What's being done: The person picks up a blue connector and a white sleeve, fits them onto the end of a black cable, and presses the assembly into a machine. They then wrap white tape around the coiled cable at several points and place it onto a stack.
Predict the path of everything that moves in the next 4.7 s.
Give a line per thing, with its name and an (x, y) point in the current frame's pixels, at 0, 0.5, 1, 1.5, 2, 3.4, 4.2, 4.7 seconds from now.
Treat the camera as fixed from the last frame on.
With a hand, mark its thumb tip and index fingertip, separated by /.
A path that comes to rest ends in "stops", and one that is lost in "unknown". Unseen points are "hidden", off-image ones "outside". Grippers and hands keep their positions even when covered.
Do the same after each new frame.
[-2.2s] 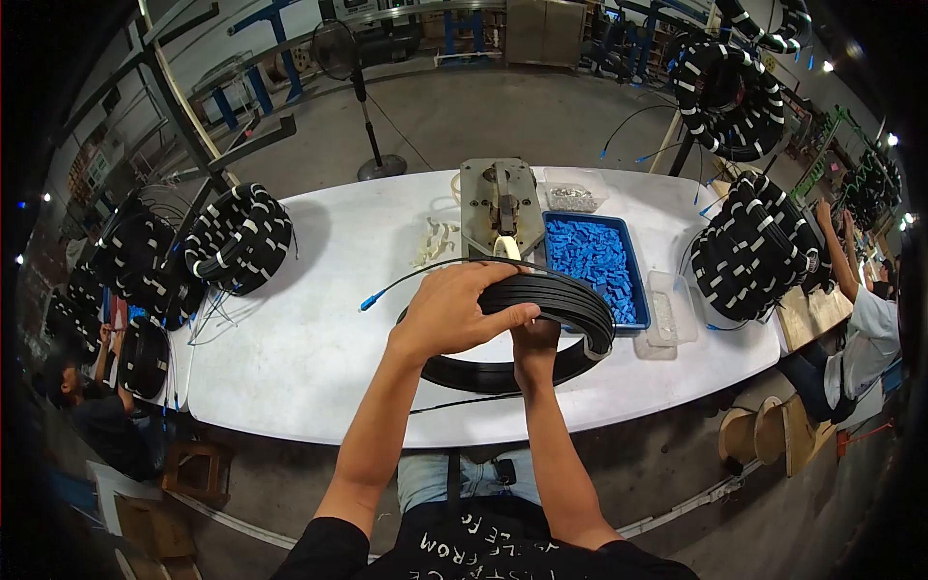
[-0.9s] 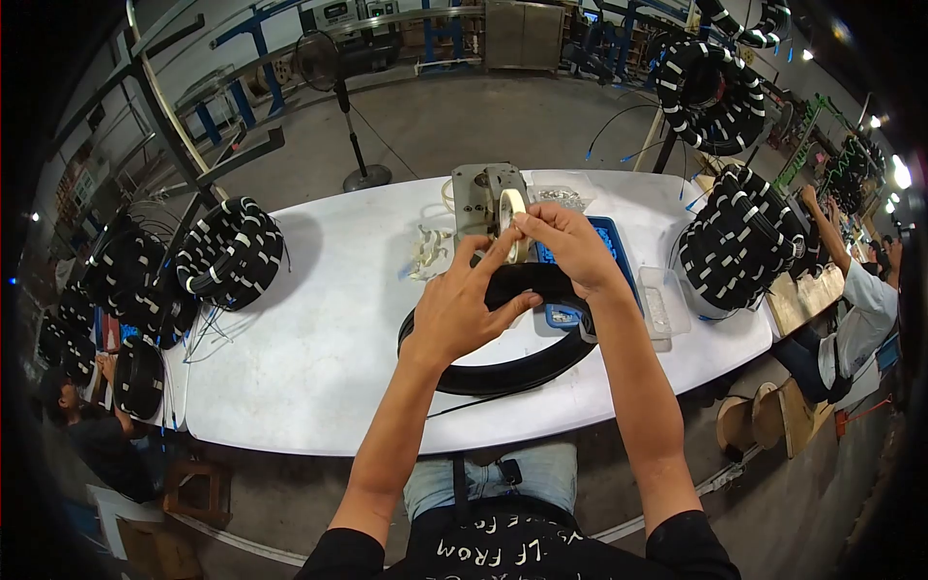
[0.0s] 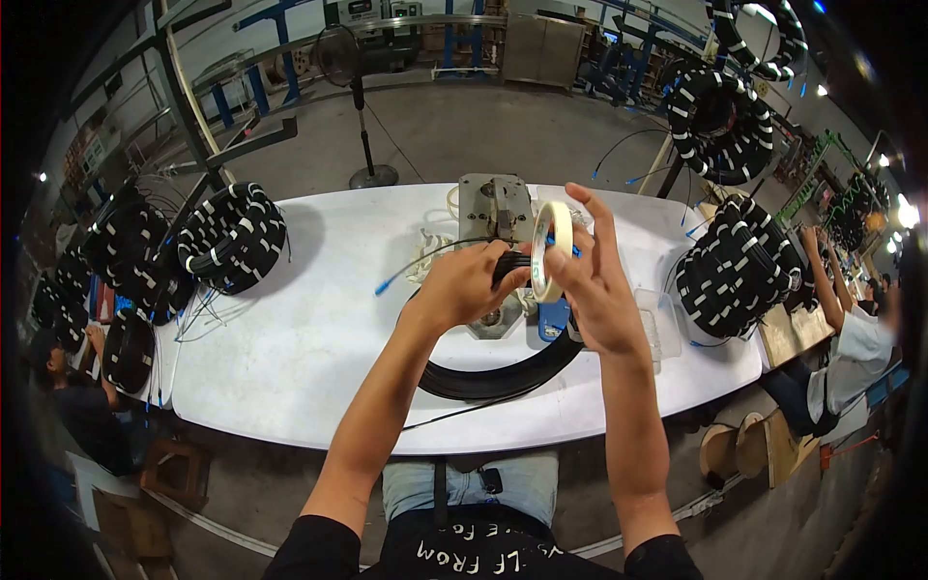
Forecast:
roll of white tape: (551, 251) (547, 303) (529, 346) (527, 356) (527, 352) (504, 331) (496, 333) (494, 339)
left hand: (527, 274)/(502, 255) (512, 282)/(494, 256) (505, 284)/(487, 256) (505, 300)/(505, 254) (525, 295)/(504, 250) (520, 305)/(501, 254) (524, 302)/(522, 265) (505, 292)/(510, 263)
right hand: (547, 252)/(567, 194) (552, 324)/(557, 247) (529, 373)/(530, 296) (528, 369)/(523, 311) (519, 368)/(529, 311) (522, 300)/(514, 292) (482, 332)/(476, 330) (484, 343)/(483, 334)

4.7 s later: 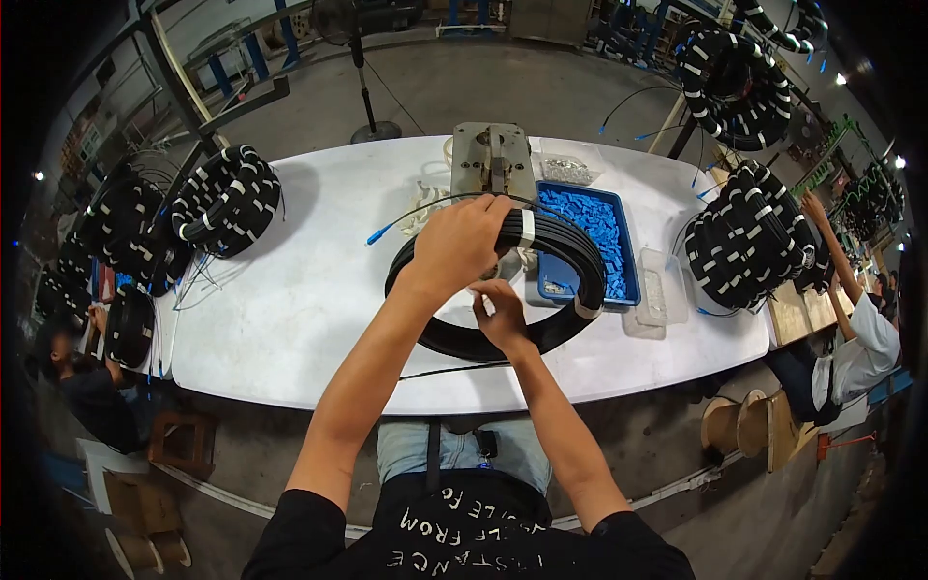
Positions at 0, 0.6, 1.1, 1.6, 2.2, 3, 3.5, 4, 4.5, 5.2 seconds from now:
black cable coil: (496, 284) (482, 290) (458, 305) (445, 298) (455, 296) (458, 308) (464, 303) (479, 298) (483, 305) (518, 307)
roll of white tape: (489, 294) (494, 315) stops
left hand: (496, 243)/(502, 211) (444, 254)/(441, 216) (395, 297)/(380, 268) (386, 278)/(361, 222) (389, 275)/(383, 245) (402, 327)/(386, 233) (418, 297)/(421, 259) (459, 284)/(457, 221) (452, 277)/(464, 233) (500, 278)/(517, 249)
right hand: (478, 298)/(477, 289) (539, 301)/(554, 282) (531, 300)/(542, 267) (517, 285)/(522, 245) (522, 301)/(542, 275) (523, 299)/(528, 255) (534, 306)/(545, 267) (541, 307)/(549, 264) (520, 300)/(534, 235) (471, 320)/(482, 299)

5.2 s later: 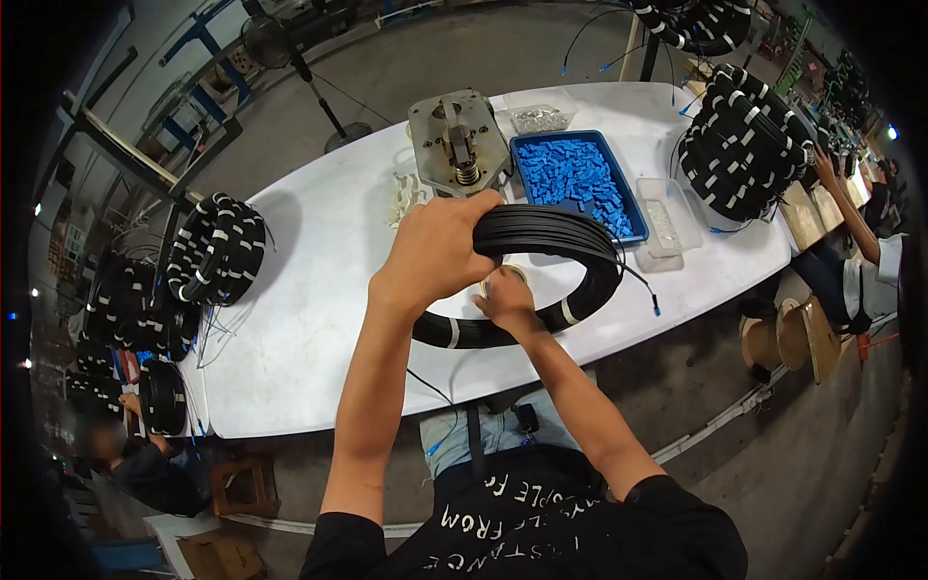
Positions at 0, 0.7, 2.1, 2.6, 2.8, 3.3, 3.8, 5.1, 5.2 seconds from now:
black cable coil: (510, 277) (505, 271) (504, 272) (494, 280) (489, 281) (483, 283) (479, 292) (471, 270) (467, 269)
roll of white tape: (505, 283) (532, 294) (506, 255) (477, 198) (476, 192) (463, 200) (465, 208) (514, 201) (514, 234)
left hand: (484, 252)/(493, 217) (530, 230)/(485, 223) (521, 229)/(482, 215) (514, 246)/(492, 193) (512, 252)/(494, 198) (506, 262)/(487, 221) (523, 270)/(489, 227) (493, 203)/(462, 208) (493, 204)/(461, 207)
right hand: (479, 297)/(484, 274) (524, 316)/(541, 295) (503, 252)/(518, 250) (486, 240)/(502, 216) (488, 233)/(502, 213) (485, 310)/(500, 285) (456, 188)/(476, 216) (508, 190)/(471, 172) (510, 230)/(478, 198)

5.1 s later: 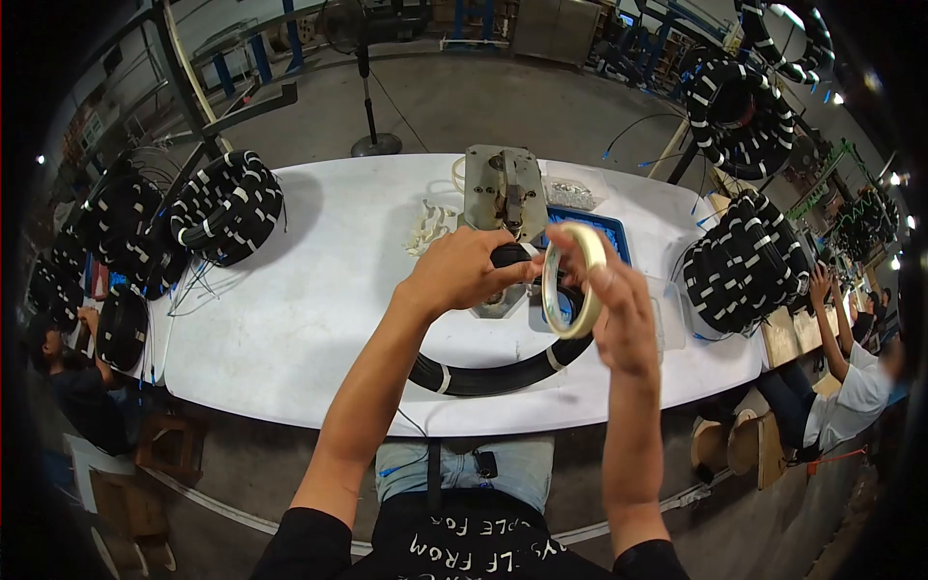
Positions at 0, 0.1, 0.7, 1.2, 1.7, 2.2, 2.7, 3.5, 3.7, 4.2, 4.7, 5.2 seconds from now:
roll of white tape: (571, 278) (559, 305) (556, 325) (525, 361) (520, 357) (505, 349) (500, 342) (485, 331) (482, 334) (484, 324) (484, 330) (485, 334)
left hand: (543, 271)/(505, 264) (540, 271)/(504, 262) (522, 301)/(495, 262) (507, 292)/(490, 251) (494, 288)/(481, 246) (511, 291)/(489, 255) (513, 285)/(484, 253) (511, 300)/(485, 252) (510, 304)/(485, 255) (506, 301)/(480, 259) (506, 304)/(484, 265) (515, 311)/(497, 265)
right hand: (585, 273)/(549, 244) (569, 305)/(543, 266) (574, 349)/(548, 288) (525, 382)/(513, 322) (527, 369)/(507, 320) (516, 370)/(499, 327) (546, 348)/(518, 333) (506, 302)/(493, 295) (505, 305)/(492, 298) (499, 296)/(497, 288) (507, 303)/(500, 294) (511, 298)/(493, 296)

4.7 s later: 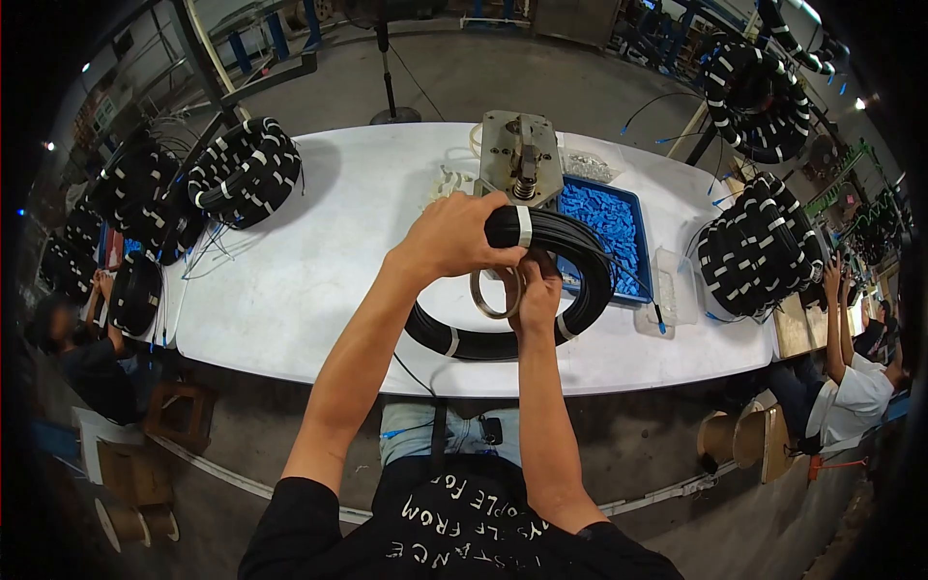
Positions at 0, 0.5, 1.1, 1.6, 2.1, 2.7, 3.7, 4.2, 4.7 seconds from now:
black cable coil: (508, 284) (508, 285) (517, 283) (512, 279) (504, 280) (538, 291) (585, 323) (584, 328) (744, 312)
roll of white tape: (496, 289) (497, 293) (499, 300) (503, 307) stops
left hand: (518, 253)/(497, 216) (527, 261)/(510, 216) (513, 254)/(514, 210) (514, 250)/(508, 206) (469, 257)/(466, 215) (471, 292)/(461, 279) (508, 304)/(503, 294) (512, 310)/(506, 302) (700, 282)/(693, 264)
right hand: (520, 257)/(512, 247) (524, 253)/(506, 250) (472, 292)/(477, 274) (532, 248)/(558, 198) (551, 260)/(563, 210) (611, 287)/(624, 259) (627, 369)/(642, 367) (621, 375)/(632, 374) (749, 384)/(759, 386)

